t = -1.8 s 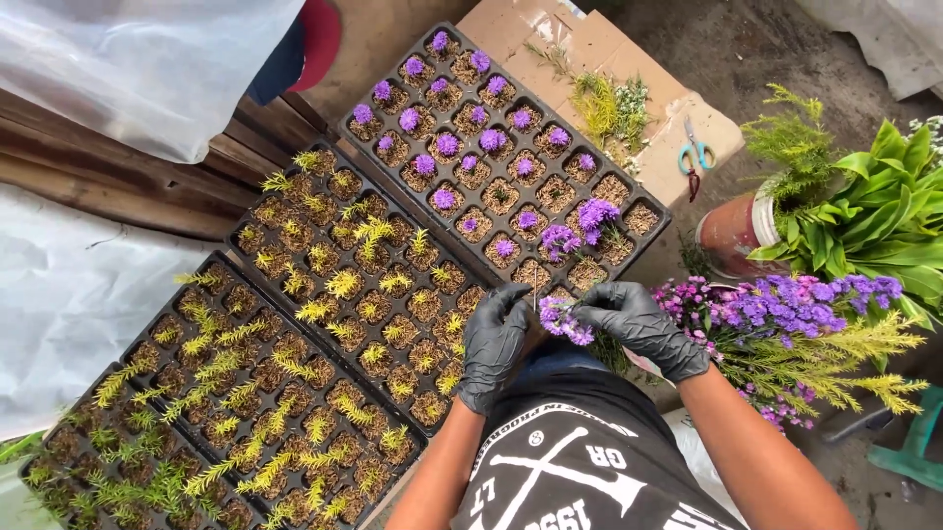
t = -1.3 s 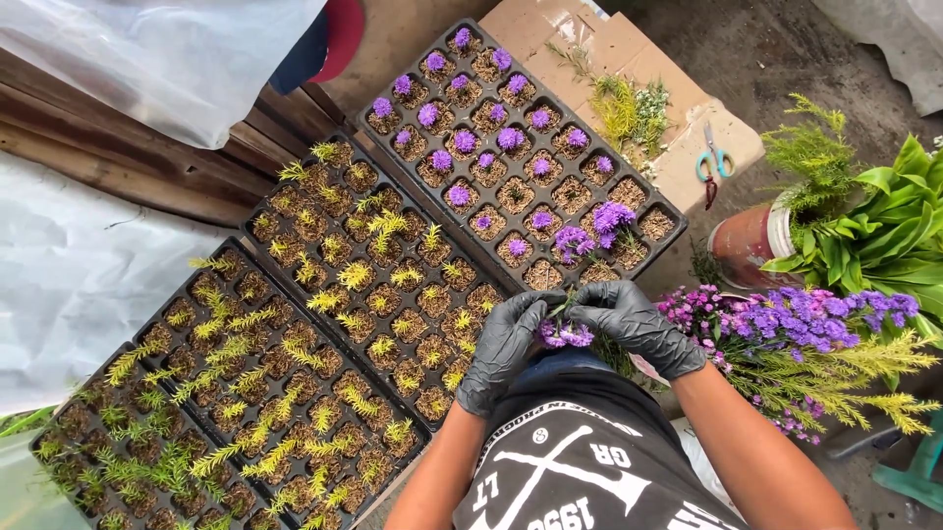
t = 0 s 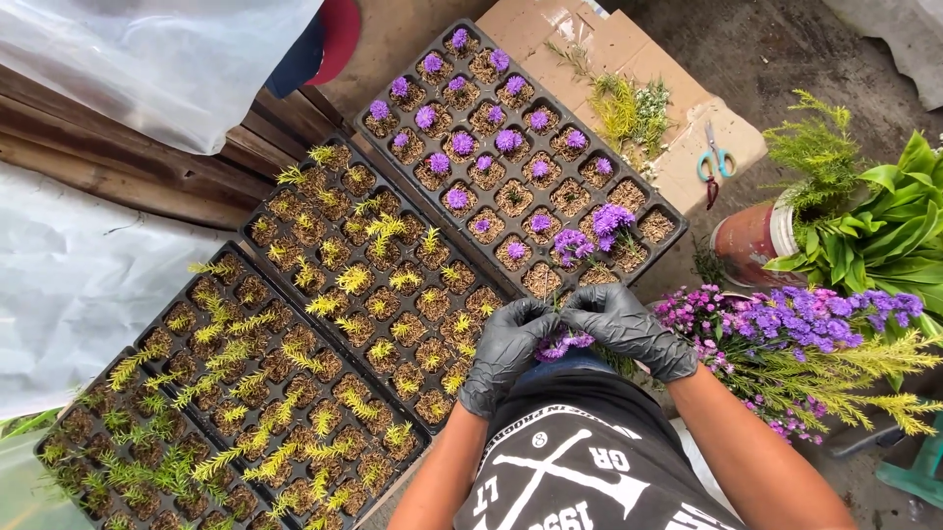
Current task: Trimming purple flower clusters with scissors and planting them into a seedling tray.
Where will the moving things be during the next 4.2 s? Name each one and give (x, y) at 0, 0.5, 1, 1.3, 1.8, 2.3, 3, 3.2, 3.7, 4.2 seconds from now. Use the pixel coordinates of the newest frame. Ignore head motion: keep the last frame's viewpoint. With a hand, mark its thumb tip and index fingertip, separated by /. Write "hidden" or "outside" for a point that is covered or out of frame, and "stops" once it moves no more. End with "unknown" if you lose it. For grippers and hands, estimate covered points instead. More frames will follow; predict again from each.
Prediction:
teal and red scissors: (715, 158) (715, 158) (708, 157) (717, 161) (720, 211) (593, 303) (584, 317) (587, 319) (586, 325) (582, 313)
purple flower sprig: (563, 343) (568, 326) (546, 327) (541, 317) (549, 313) (554, 316) (565, 312) (567, 312) (565, 320) (560, 309)
left hand: (565, 317)/(563, 313) (559, 296)/(560, 305) (531, 300)/(536, 305) (523, 287)/(530, 291) (530, 290)/(539, 283) (543, 283)/(546, 285) (551, 293)/(549, 289) (559, 294)/(559, 291) (556, 304)/(562, 307) (550, 299)/(551, 301)
right hand: (559, 312)/(558, 307) (677, 204)/(679, 207) (707, 162)/(718, 157) (705, 169)/(723, 172) (714, 221)/(726, 196) (590, 313)/(591, 279) (584, 322)/(587, 290) (584, 326)/(586, 296) (589, 335)/(589, 305) (581, 323)/(584, 297)

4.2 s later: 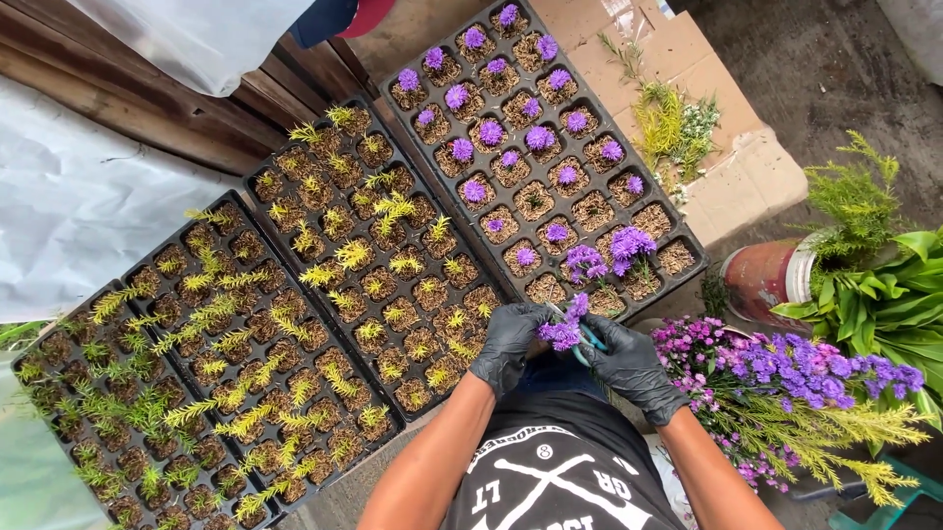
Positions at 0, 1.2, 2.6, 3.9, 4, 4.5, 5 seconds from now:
teal and red scissors: (585, 337) (577, 357) (577, 347) (667, 308) (661, 309) (596, 334) (521, 337)
left hand: (554, 317)/(556, 318) (552, 305)/(551, 313) (555, 312)/(553, 303) (533, 297)/(535, 293) (534, 296)/(535, 292) (563, 312)/(555, 301) (519, 315)/(535, 314)
right hand: (581, 345)/(589, 319) (579, 353)/(572, 349) (582, 345)/(571, 343) (659, 318)/(666, 302) (651, 319)/(662, 301) (587, 338)/(596, 301) (568, 340)/(567, 323)

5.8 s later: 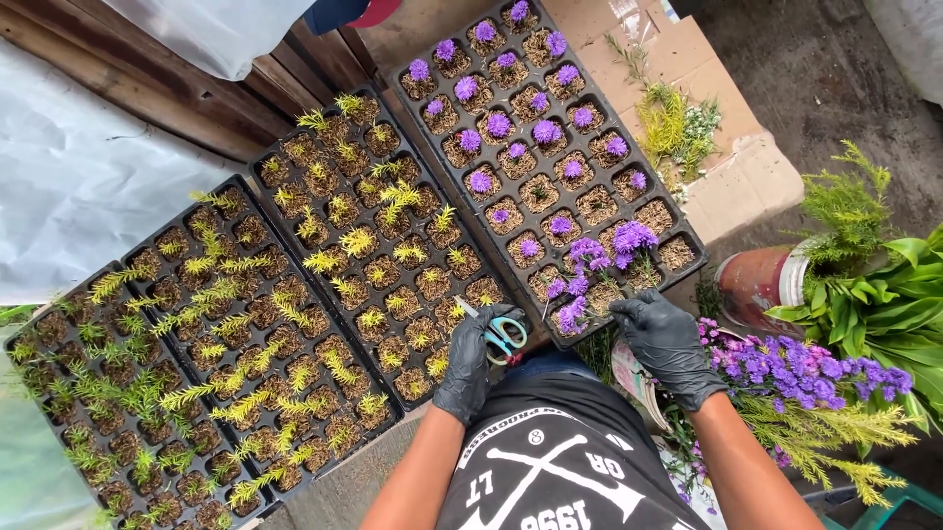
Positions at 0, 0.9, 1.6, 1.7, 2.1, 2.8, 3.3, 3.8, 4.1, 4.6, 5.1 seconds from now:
teal and red scissors: (497, 331) (496, 331) (496, 332) (496, 332) (495, 330) (515, 324) (534, 324) (544, 323) stops
purple flower sprig: (588, 255) (588, 255) (588, 255) (588, 255) (589, 256) (603, 252) (570, 258) (566, 258) (561, 264) (562, 273) (557, 285)
left hand: (493, 315)/(514, 312) (495, 314)/(514, 314) (496, 315)/(518, 316) (497, 316)/(520, 317) (497, 313)/(518, 312) (514, 304)/(535, 305) (545, 298)/(551, 298) (560, 292)/(559, 297) (567, 294)/(560, 293) (577, 304)/(570, 304) (572, 303)/(570, 301)
right hand: (620, 315)/(614, 309) (607, 317)/(602, 312) (600, 321)/(598, 312) (601, 319)/(601, 307) (604, 298)/(612, 289) (618, 289)/(613, 298) (593, 299)/(579, 302) (585, 300)/(567, 302) (581, 303)/(565, 309) (577, 310)/(566, 321) (557, 327)/(563, 317)

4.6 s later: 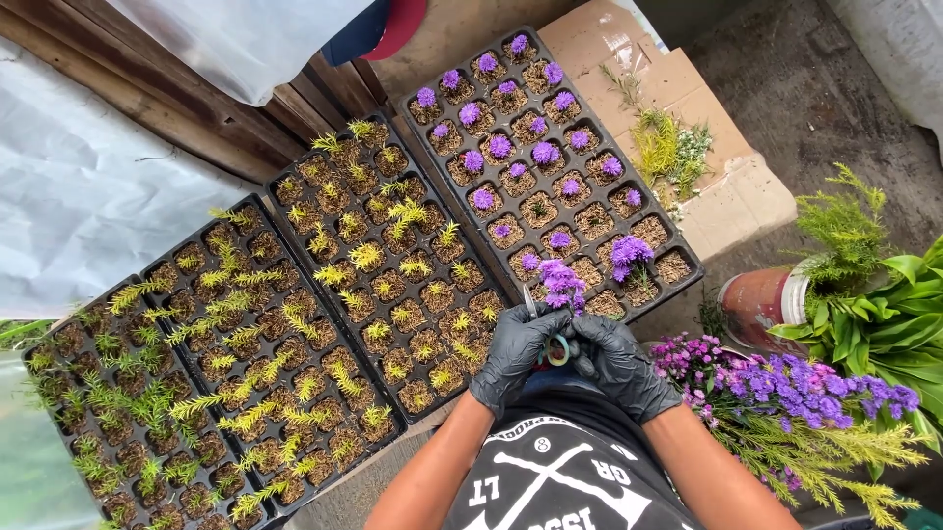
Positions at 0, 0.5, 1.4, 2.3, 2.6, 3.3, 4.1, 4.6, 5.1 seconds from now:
teal and red scissors: (551, 342) (549, 338) (593, 417) (619, 356) (602, 347) stops
purple flower sprig: (561, 286) (557, 298) (541, 260) (562, 257) (569, 260) (567, 273) (570, 275) (564, 265) (561, 259)
left hand: (576, 314)/(570, 316) (571, 313)/(570, 312) (553, 287)/(550, 275) (587, 290)/(572, 278) (588, 292)/(571, 275) (576, 304)/(549, 272) (584, 305)/(551, 272) (575, 299)/(563, 271) (576, 294)/(571, 273)
right hand: (577, 321)/(566, 332) (558, 338)/(564, 329) (593, 415)/(579, 415) (614, 362)/(616, 332) (598, 355)/(600, 331) (602, 352)/(602, 325) (600, 348)/(598, 330) (606, 353)/(606, 337) (598, 337)/(592, 334)

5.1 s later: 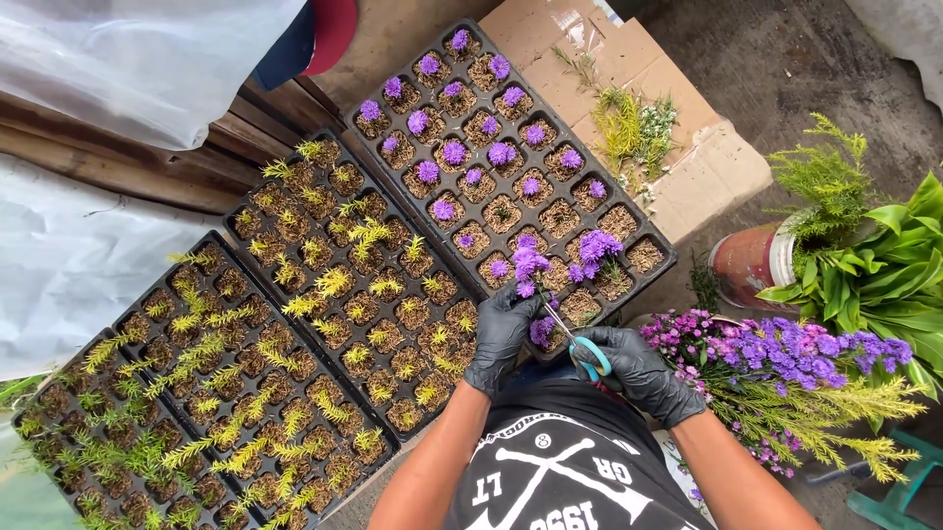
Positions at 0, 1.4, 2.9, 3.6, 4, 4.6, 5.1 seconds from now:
teal and red scissors: (581, 349) (572, 345) (660, 291) (680, 201) (663, 207) stops
left hand: (546, 300)/(540, 279) (540, 292)/(536, 281) (531, 299)/(530, 295) (508, 319)/(508, 321) (513, 322)/(512, 321) (548, 325)/(541, 316) (538, 329)/(538, 315)
right hand: (570, 346)/(566, 341) (569, 344)/(562, 338) (657, 301)/(659, 278) (681, 203)/(682, 198) (673, 185)/(676, 180) (537, 325)/(538, 302) (563, 307)/(557, 298)

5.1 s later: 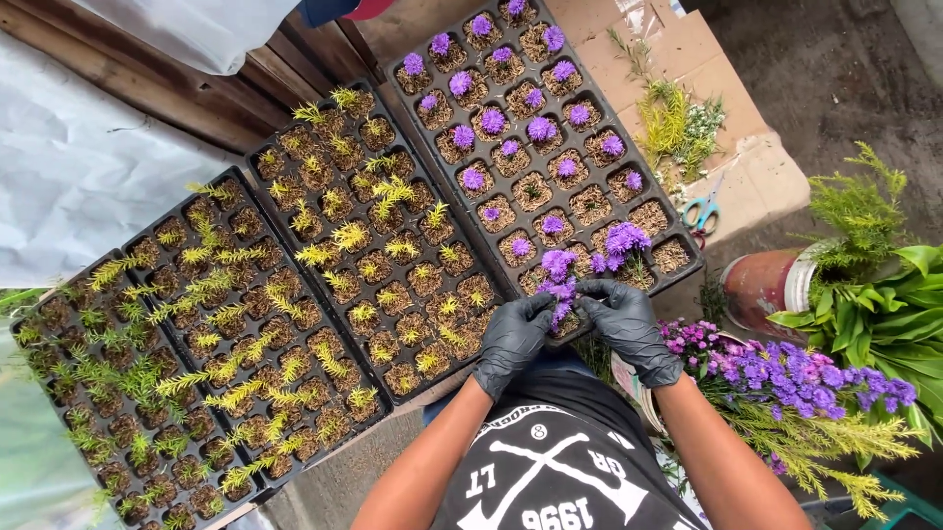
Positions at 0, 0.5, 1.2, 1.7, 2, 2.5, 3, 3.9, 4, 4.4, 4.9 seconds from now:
left hand: (553, 312)/(554, 299) (536, 310)/(538, 299) (534, 311)/(536, 302) (540, 312)/(535, 307) (539, 312)/(534, 306) (539, 313)/(535, 307) (536, 313)/(532, 307) (539, 313)/(534, 308) (536, 312)/(533, 307) stops
right hand: (580, 295)/(576, 286) (590, 327)/(598, 325) (601, 339)/(607, 337) (576, 321)/(580, 287) (570, 330)/(571, 305) (583, 329)/(580, 312) (579, 326)/(574, 303) (570, 348)/(595, 311) (585, 355)/(588, 292) (590, 321)/(588, 315) (591, 327)/(585, 323)

